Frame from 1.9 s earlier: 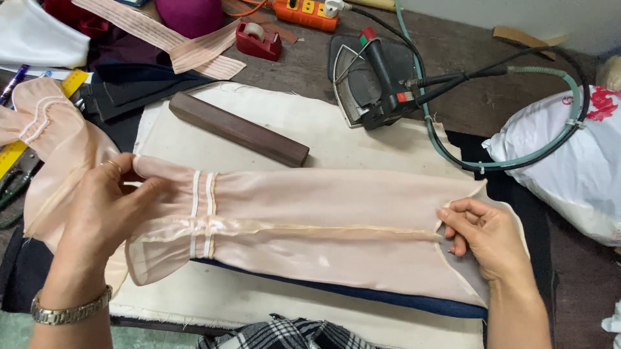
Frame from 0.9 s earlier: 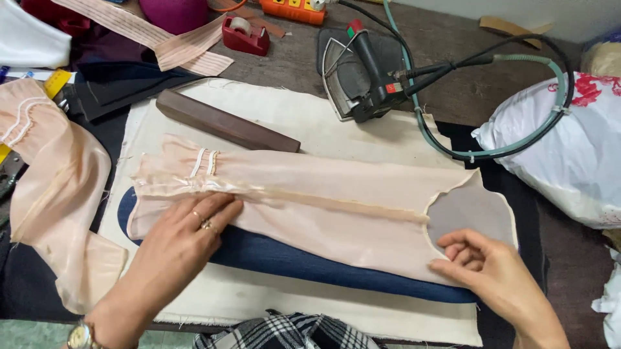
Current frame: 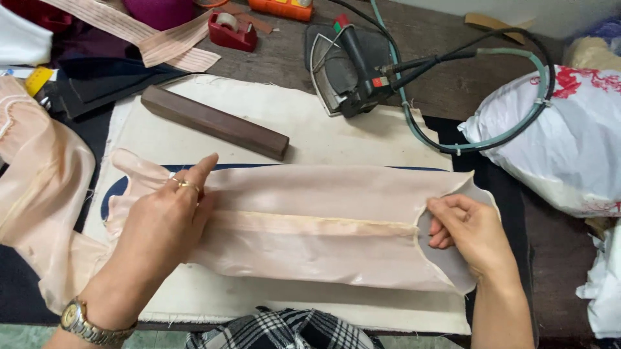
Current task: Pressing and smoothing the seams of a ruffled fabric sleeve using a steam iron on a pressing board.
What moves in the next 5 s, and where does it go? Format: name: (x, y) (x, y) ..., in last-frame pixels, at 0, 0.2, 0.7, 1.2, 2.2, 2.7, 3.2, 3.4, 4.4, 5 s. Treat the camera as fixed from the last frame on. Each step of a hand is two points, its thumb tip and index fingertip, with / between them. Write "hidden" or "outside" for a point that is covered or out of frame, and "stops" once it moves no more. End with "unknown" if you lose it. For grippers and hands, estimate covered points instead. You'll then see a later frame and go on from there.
sheer peach ruffled sleeve: (301, 223) (302, 223) (306, 212) (310, 211) (306, 209) (308, 208) (307, 209) (306, 210) (285, 214) (285, 214)
left hand: (211, 197)/(211, 158) (211, 183)/(210, 182) (215, 175)/(214, 165) (313, 232)/(315, 201) (318, 225)/(314, 169) (332, 211)/(336, 199) (334, 214)/(332, 211) (336, 229)/(340, 213) (350, 248)/(348, 210) (386, 247)/(373, 204)
right hand: (429, 202)/(429, 215) (414, 211)/(423, 220) (421, 199)/(423, 203) (418, 193)/(431, 193) (363, 238)/(349, 231) (364, 239)/(355, 230) (364, 237)/(355, 229) (365, 237)/(355, 229) (398, 250)/(395, 220) (439, 112)/(430, 101)

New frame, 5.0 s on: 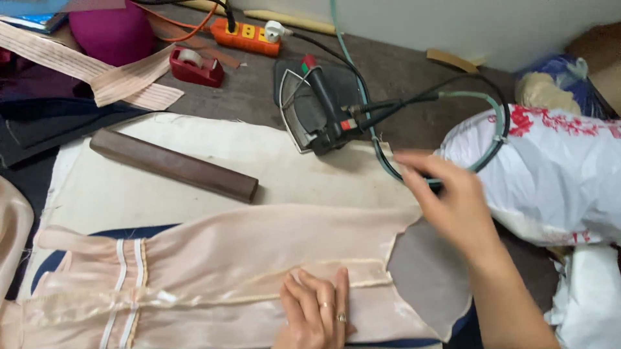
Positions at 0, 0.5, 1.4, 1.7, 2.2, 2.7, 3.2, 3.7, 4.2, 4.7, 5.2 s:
steam iron with black handle: (318, 111) (318, 118) (448, 297) (435, 305) (392, 302) (326, 305) (260, 319) (258, 328) (491, 299) (458, 290) (303, 324)
left hand: (358, 310)/(342, 268) (340, 289)/(315, 287) (349, 319)/(332, 274) (338, 325)/(319, 281) (262, 339)/(237, 300) (207, 334)/(191, 295) (136, 335)/(129, 318) (130, 324)/(130, 320) (143, 331)/(143, 308) (179, 323)/(187, 296) (222, 328)/(204, 266)
right hand: (404, 175)/(395, 161) (304, 80)/(312, 99) (491, 305)/(482, 275) (454, 315)/(466, 304) (406, 312)/(423, 296) (333, 314)/(382, 295) (260, 323)/(327, 301) (259, 326)/(326, 308) (506, 283)/(515, 281) (486, 274)/(483, 254) (313, 317)/(358, 278)

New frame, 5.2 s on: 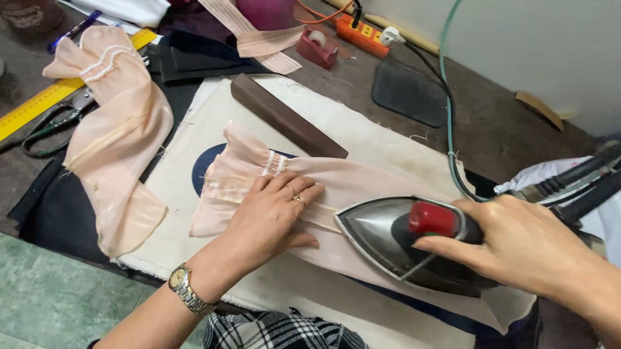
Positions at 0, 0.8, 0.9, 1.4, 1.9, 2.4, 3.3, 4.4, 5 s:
steam iron with black handle: (415, 242) (348, 215) (348, 214) (472, 269) (586, 265) (431, 104) (411, 98) stops
dark wooden pressing block: (287, 117) (287, 117) (287, 117) (287, 117) (287, 117) (287, 117) (307, 111) (449, 260) (314, 98)
left hand: (316, 244)/(321, 187) (270, 221)/(271, 182) (269, 205)/(270, 180) (265, 196)/(266, 177) (255, 202)/(260, 181) (257, 214)/(258, 191) (265, 197)/(267, 180) (256, 196)/(264, 182) (243, 186)/(251, 168)
right hand: (420, 242)/(460, 228) (338, 217)/(395, 211) (338, 222)/(390, 212) (484, 268)/(506, 259) (597, 225)/outside (429, 76)/(434, 91) (297, 124)/(308, 101) (434, 285)/(431, 231) (310, 110)/(310, 85)

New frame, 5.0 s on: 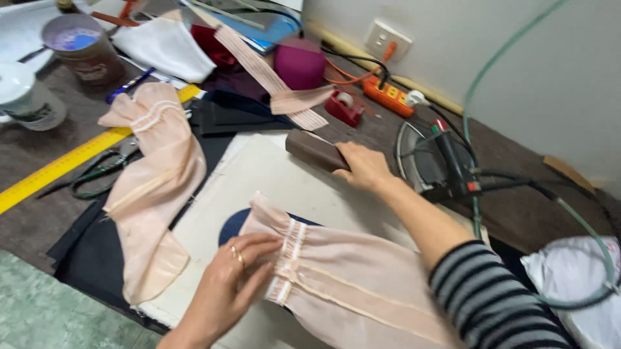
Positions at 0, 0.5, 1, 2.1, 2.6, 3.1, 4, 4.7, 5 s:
sheer peach ruffled sleeve: (354, 291) (354, 291) (350, 298) (319, 282) (286, 251) (230, 330) (354, 317) outside (347, 342)
blue padded pressing board: (364, 299) (364, 299) (364, 299) (354, 289) (291, 248) (283, 245) stops
left hand: (270, 263)/(279, 244) (232, 248)/(227, 213) (241, 236)/(244, 202) (314, 289)/(317, 271) (313, 197)/(300, 205) (249, 290)/(246, 293) (347, 275)/(334, 257) (290, 326)/(289, 335) (298, 283)/(281, 289)
right hand: (336, 173)/(338, 148) (484, 223)/(468, 221) outside/(474, 341) outside outside (286, 325)/(284, 309) (492, 338)/(474, 322) outside (489, 348)/(487, 325)

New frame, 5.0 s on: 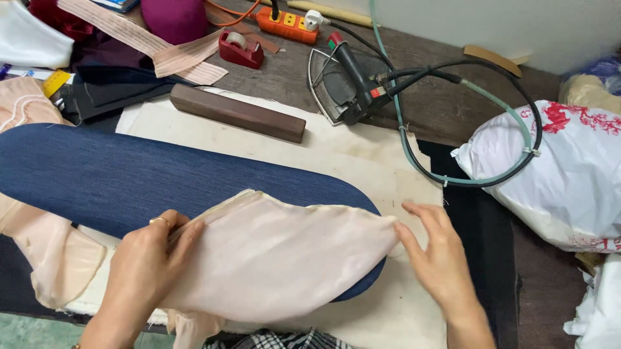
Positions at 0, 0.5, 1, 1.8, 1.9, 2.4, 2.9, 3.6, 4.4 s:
sheer peach ruffled sleeve: (267, 267) (259, 268) (259, 262) (266, 257) (265, 253) stops
steam iron with black handle: (347, 83) (347, 83) (347, 83) (347, 83) (347, 83) (347, 83) (347, 83) (354, 93) (330, 258)
left hand: (199, 227)/(186, 240) (172, 239)/(168, 242) (262, 242)/(269, 213) (265, 205)/(265, 200) (258, 200)/(260, 189) (257, 227)/(262, 206) (255, 232)/(262, 206) (265, 232)/(274, 202) (212, 234)/(230, 202)
right hand: (395, 229)/(396, 211) (282, 296)/(279, 248) (271, 285)/(269, 242) (276, 276)/(274, 234) (277, 275)/(275, 230) (311, 263)/(312, 215) (390, 109)/(399, 81) (337, 54)/(350, 73) (337, 283)/(361, 258)

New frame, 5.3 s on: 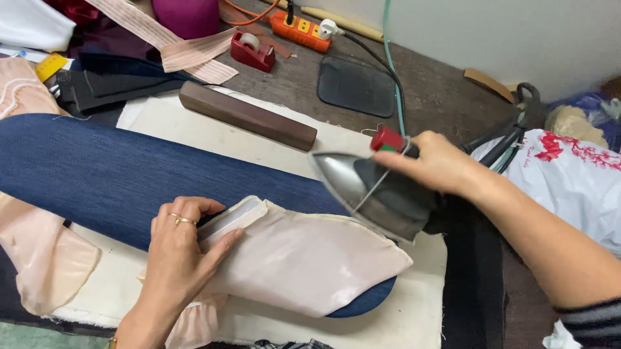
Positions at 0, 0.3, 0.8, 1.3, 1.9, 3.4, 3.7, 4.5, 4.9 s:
sheer peach ruffled sleeve: (272, 262) (272, 262) (272, 262) (262, 270) (272, 299) (305, 303) (307, 294) (309, 301) (309, 301)
steam iron with black handle: (380, 192) (388, 181) (359, 177) (365, 177) stops
left hand: (239, 233)/(220, 211) (243, 239)/(223, 211) (254, 254)/(237, 238) (326, 252)/(324, 232) (366, 328)/(367, 279) (298, 239)/(288, 242) (298, 235)/(290, 234) (278, 263)/(282, 253) (274, 264)/(272, 260)
right hand: (374, 156)/(400, 175) (369, 157)/(394, 171) (349, 156)/(364, 162) (385, 266)/(387, 257) (398, 332)/(396, 331) (377, 300)/(365, 308) (392, 294)/(388, 302) (390, 207)/(394, 170) (347, 156)/(356, 167)

